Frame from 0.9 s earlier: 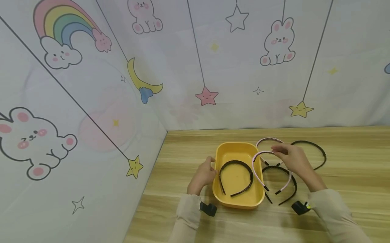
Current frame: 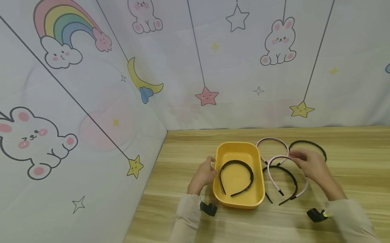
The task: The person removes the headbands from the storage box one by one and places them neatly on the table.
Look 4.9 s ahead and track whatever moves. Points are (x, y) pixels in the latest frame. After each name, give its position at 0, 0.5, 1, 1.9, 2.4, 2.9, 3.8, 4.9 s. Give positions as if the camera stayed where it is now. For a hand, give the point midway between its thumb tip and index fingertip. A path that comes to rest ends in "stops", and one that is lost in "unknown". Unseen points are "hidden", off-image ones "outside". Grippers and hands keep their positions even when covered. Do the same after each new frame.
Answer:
pink headband with black tips: (288, 175) (299, 181) (308, 185) (318, 189) (320, 191) stops
right hand: (284, 154) (294, 160) (303, 166) (314, 170) (317, 171) (317, 171) (312, 165) (276, 150)

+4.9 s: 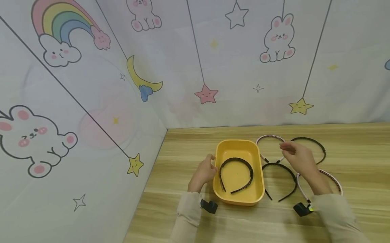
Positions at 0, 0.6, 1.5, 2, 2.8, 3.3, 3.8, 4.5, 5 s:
black toothed headband: (236, 175) (236, 175) (236, 175) (236, 175) (236, 174) (236, 171) (240, 168) (249, 172) (255, 178)
right hand: (276, 147) (254, 147) (234, 150) (233, 152) (234, 155) (233, 150) (238, 146) (246, 149) (250, 154)

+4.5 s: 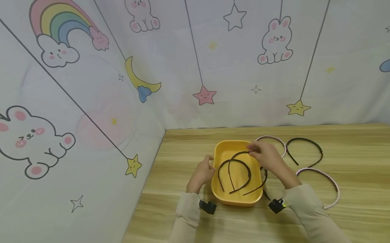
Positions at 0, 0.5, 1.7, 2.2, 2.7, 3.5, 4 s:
black toothed headband: (247, 173) (253, 179) (269, 198) (275, 209) (284, 217) (285, 223) (284, 225)
right hand: (244, 150) (248, 155) (260, 171) (264, 179) (272, 188) (274, 198) (272, 200)

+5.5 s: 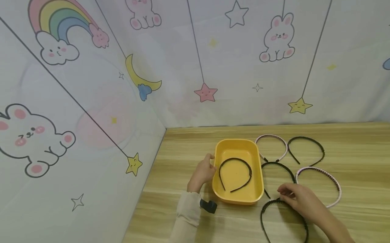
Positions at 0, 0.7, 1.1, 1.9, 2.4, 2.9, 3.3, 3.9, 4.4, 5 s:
right hand: (273, 193) (265, 169) (256, 161) (236, 152) (230, 150) (231, 151) (232, 154) (233, 156) (232, 152) (234, 149)

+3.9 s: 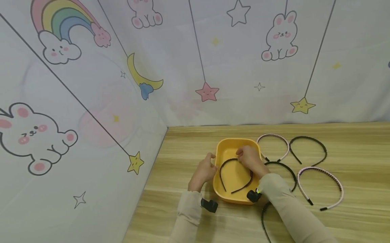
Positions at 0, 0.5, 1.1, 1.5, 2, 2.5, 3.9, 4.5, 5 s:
black toothed headband: (236, 175) (235, 172) (239, 169) (245, 170) (258, 175) (272, 181) (318, 219) (330, 229) (334, 234)
right hand: (234, 155) (233, 152) (235, 148) (241, 148) (254, 150) (267, 156) (304, 189) (315, 203) (320, 209)

